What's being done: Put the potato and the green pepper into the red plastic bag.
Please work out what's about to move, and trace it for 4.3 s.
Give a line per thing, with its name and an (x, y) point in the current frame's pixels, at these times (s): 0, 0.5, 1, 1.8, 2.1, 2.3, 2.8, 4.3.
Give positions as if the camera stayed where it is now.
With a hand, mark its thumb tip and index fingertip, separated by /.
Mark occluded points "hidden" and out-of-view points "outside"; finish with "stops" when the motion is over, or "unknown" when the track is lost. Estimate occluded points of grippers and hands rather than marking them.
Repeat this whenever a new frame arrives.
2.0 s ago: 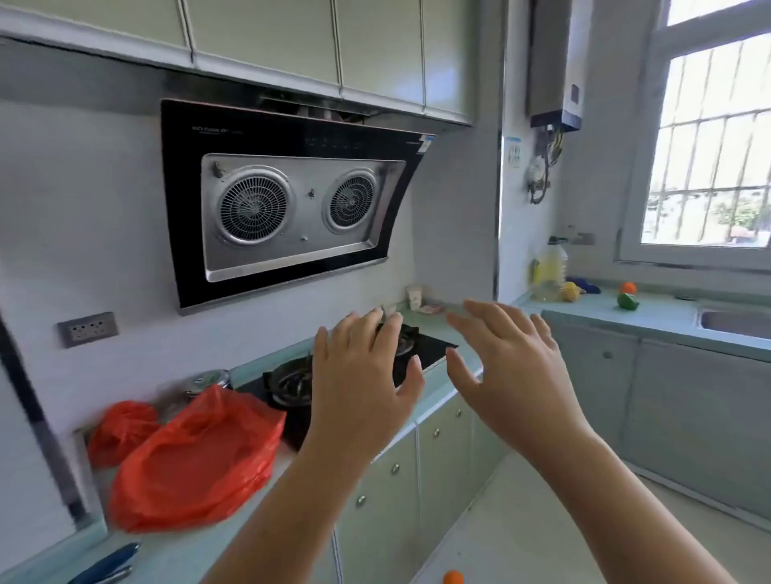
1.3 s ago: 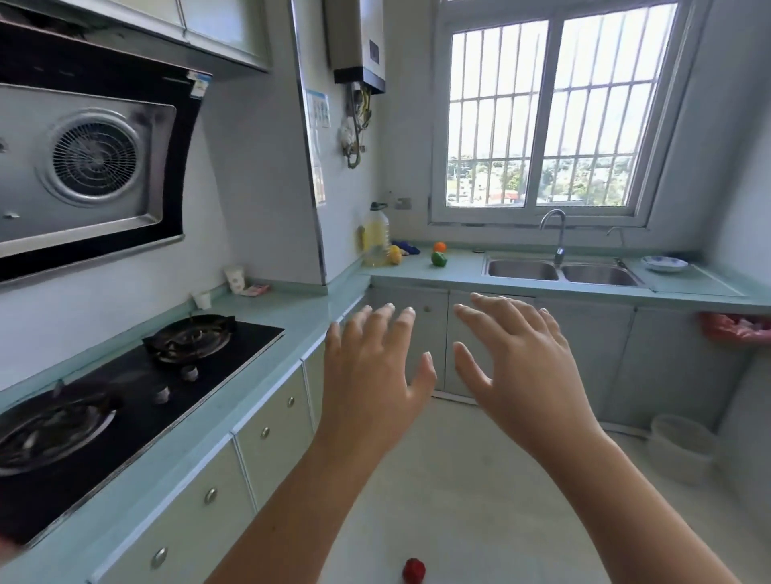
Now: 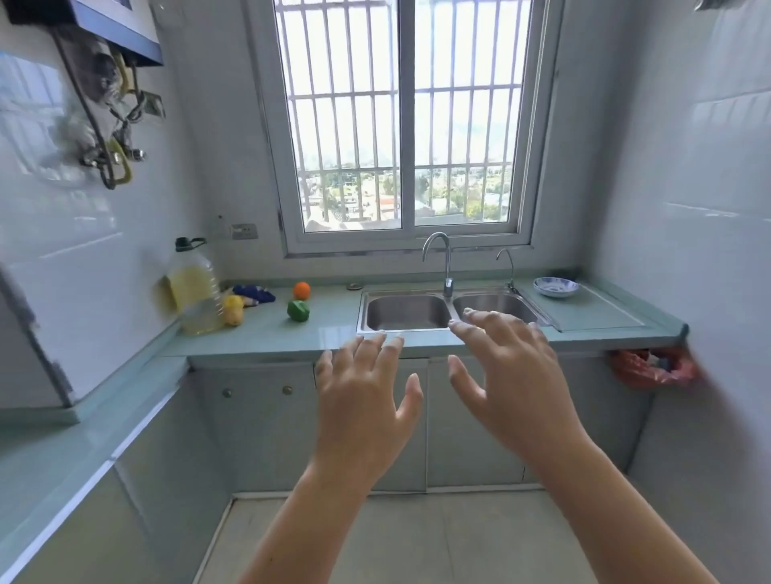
tan potato: (234, 315) (234, 315) (234, 315) (234, 315) (234, 315) (234, 315) (235, 313) (262, 293)
green bell pepper: (298, 311) (298, 311) (298, 311) (298, 311) (298, 311) (298, 311) (292, 312) (291, 291)
left hand: (413, 377)/(396, 347) (400, 318)/(390, 305) (304, 296)/(298, 293) (289, 287)/(285, 288) (274, 303)/(270, 302) (261, 311)/(256, 305) (245, 317)/(240, 309) (268, 291)/(259, 280)
right hand: (455, 356)/(456, 330) (430, 308)/(431, 298) (322, 282)/(323, 279) (312, 298)/(311, 292) (301, 303)/(301, 297) (294, 305)/(295, 296) (285, 309)/(287, 300) (283, 288)/(286, 276)

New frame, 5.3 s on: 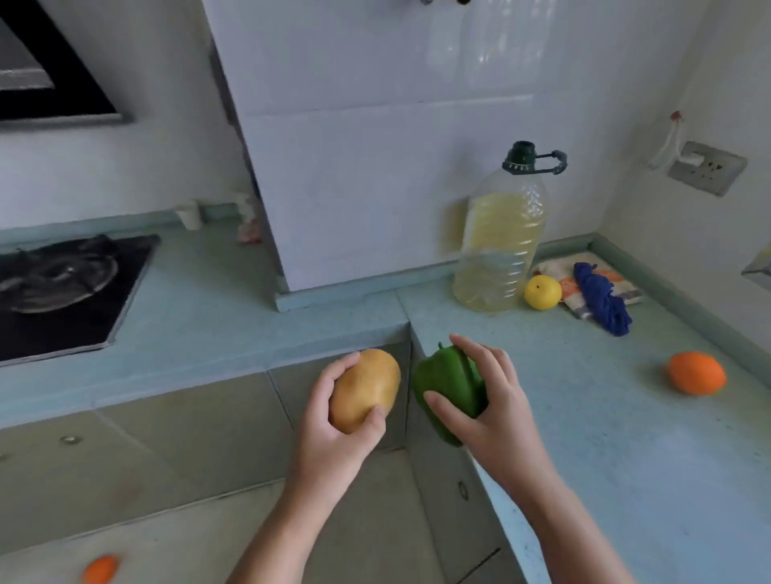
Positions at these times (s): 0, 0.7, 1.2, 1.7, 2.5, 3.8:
tan potato: (364, 390) outside hidden hidden hidden outside
green bell pepper: (449, 388) outside hidden hidden hidden outside
left hand: (386, 415)/(367, 358) outside unknown
right hand: (425, 396)/(443, 336) outside unknown

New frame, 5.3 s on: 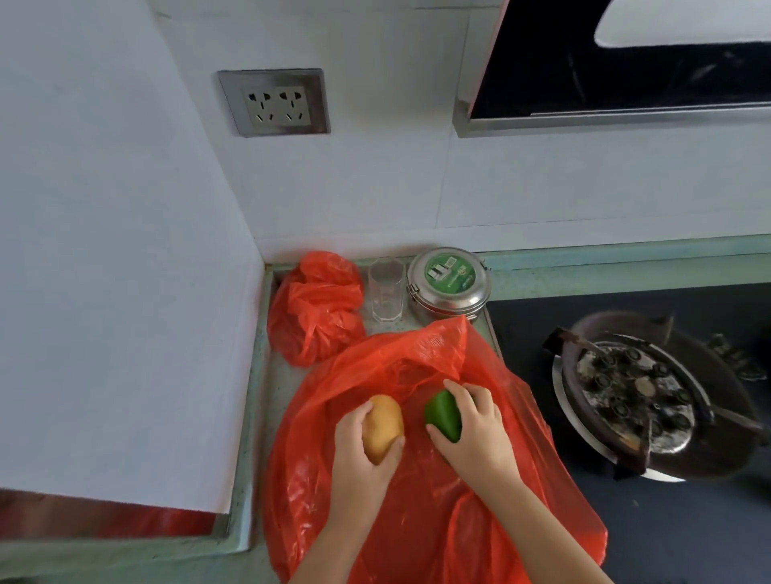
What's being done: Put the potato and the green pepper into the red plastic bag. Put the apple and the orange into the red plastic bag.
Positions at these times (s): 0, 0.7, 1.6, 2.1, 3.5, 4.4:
tan potato: (382, 427) (378, 430) (366, 443) (366, 443) hidden hidden
green bell pepper: (446, 414) (432, 419) (444, 431) (444, 431) hidden hidden
left hand: (405, 440)/(377, 402) (404, 443)/(371, 400) (457, 551)/(448, 486) outside unknown
right hand: (427, 420)/(446, 372) (409, 427)/(431, 372) (491, 558)/(506, 502) outside unknown

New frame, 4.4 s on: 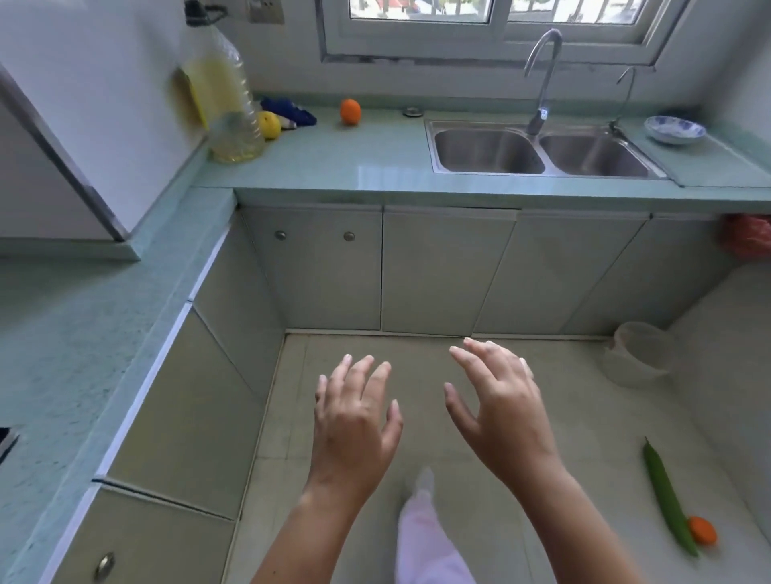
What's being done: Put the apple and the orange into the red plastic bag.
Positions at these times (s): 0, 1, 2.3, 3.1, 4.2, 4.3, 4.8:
yellow apple: (267, 125) (267, 125) (267, 125) (268, 123) (263, 130) (268, 130) (312, 83)
round orange: (351, 112) (351, 112) (351, 112) (349, 111) (358, 122) (358, 123) (360, 96)
left hand: (392, 404)/(385, 370) (382, 159)/(376, 155) (300, 94)/(297, 96) (290, 131)/(281, 116) (273, 139)/(272, 125) (280, 140)/(275, 123) (321, 85)/(312, 66)
right hand: (450, 381)/(455, 352) (423, 150)/(425, 148) (325, 88)/(327, 78) (340, 108)/(343, 96) (347, 118)/(351, 103) (347, 118)/(351, 103) (346, 90)/(352, 68)

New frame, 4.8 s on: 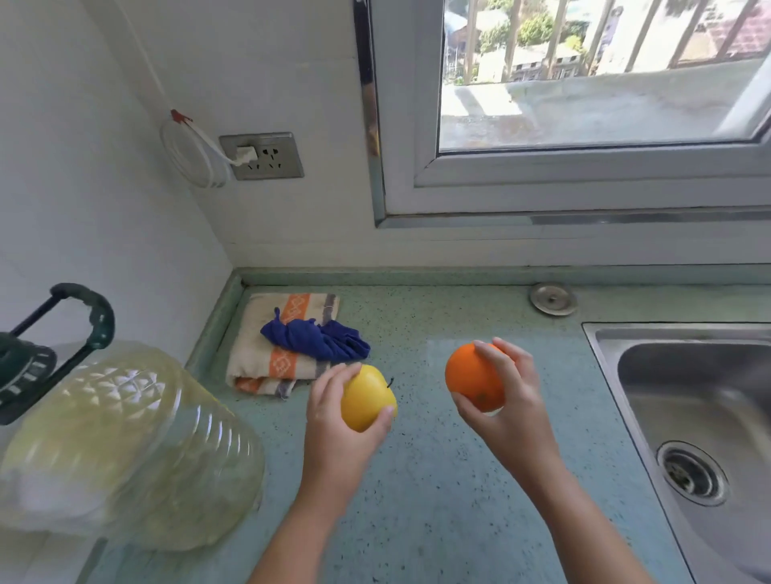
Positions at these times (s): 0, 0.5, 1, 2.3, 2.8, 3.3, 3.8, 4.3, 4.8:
yellow apple: (366, 399) (448, 515) outside hidden hidden hidden hidden hidden hidden
round orange: (478, 376) (595, 520) outside hidden hidden hidden hidden hidden hidden
left hand: (391, 402)/(365, 359) (454, 526)/(440, 436) outside unknown
right hand: (454, 395)/(470, 343) (551, 565)/(618, 482) outside unknown

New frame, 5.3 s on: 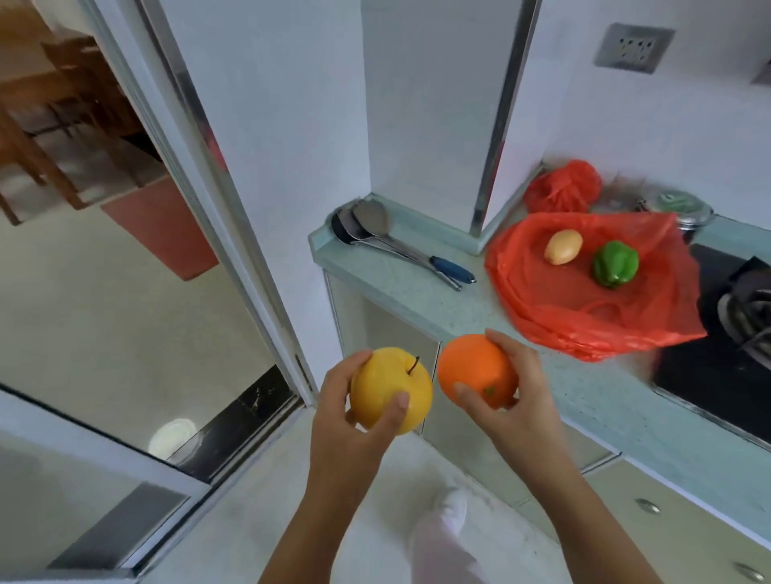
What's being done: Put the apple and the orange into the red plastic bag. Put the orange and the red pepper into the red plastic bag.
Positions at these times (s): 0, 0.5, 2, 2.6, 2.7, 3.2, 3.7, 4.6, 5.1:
yellow apple: (392, 391) (565, 221) (564, 237) (580, 230) (581, 229) (583, 225) (597, 216) hidden hidden
round orange: (477, 372) (609, 271) (592, 291) (597, 294) (597, 294) (601, 288) (602, 286) (602, 286) hidden
left hand: (404, 402)/(376, 352) (574, 229)/(555, 204) (574, 242)/(559, 231) (588, 238)/(575, 228) (588, 237)/(576, 227) (588, 232)/(582, 224) (660, 255)/(670, 245) outside outside
right hand: (452, 389)/(483, 337) (603, 253)/(646, 220) (586, 262)/(615, 245) (590, 264)/(620, 250) (589, 264)/(621, 250) (607, 255)/(635, 242) (674, 272)/(707, 263) outside unknown

